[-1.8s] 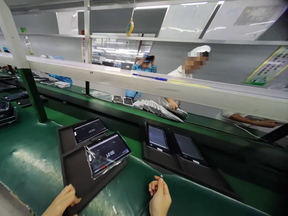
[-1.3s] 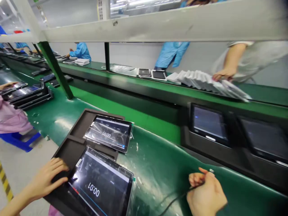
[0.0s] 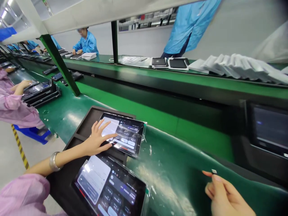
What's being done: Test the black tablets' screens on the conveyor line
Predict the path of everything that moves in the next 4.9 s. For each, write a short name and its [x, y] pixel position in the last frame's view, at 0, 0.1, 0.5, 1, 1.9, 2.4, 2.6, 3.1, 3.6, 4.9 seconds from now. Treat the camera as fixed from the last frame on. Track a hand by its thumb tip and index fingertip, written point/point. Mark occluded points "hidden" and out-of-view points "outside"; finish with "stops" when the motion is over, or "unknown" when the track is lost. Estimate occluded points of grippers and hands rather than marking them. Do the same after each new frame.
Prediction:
black USB cable: [216, 173] [213, 172] [209, 172] [208, 173] [207, 173] [207, 173] [207, 173] [168, 148] [148, 135] [145, 132]
left hand: [110, 143]/[117, 136] [112, 145]/[119, 137] [104, 211]/[124, 172] [110, 184]/[118, 153] outside/[132, 182] [131, 179]/[128, 153] [130, 175]/[130, 151] [111, 125]/[111, 118] [104, 118]/[102, 113] [141, 143]/[144, 121]

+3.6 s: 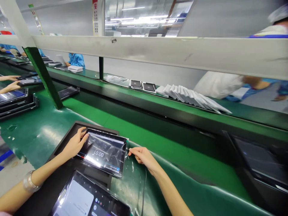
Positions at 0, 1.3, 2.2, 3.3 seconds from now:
black USB cable: [129, 150] [126, 147] outside outside
left hand: [88, 134]/[86, 128] [123, 160]/[126, 137] [97, 160]/[98, 141] [56, 199]/[54, 186]
right hand: [130, 148]/[130, 156] [124, 145]/[131, 154] outside [124, 215]/outside

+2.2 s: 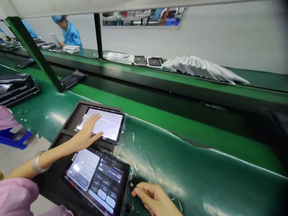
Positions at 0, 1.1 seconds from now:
black USB cable: [133, 186] [130, 172]
left hand: [101, 132]/[102, 117] [71, 160]/[68, 153]
right hand: [133, 186]/[132, 199] [127, 170]/[133, 187]

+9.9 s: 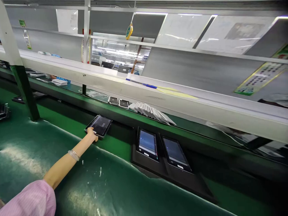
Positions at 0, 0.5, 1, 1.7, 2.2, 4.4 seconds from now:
black USB cable: hidden hidden [102, 170] [96, 174] [96, 173] hidden
black tablet with screen film: hidden hidden [67, 166] [69, 168] [75, 159] [75, 159]

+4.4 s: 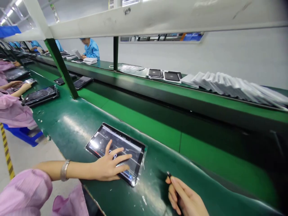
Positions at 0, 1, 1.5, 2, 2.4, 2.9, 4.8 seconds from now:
left hand: [121, 178]/[127, 168] [118, 137]/[122, 133] [118, 137]/[122, 134] [115, 134]/[121, 130] [107, 125]/[113, 131] [105, 124]/[108, 132] unknown

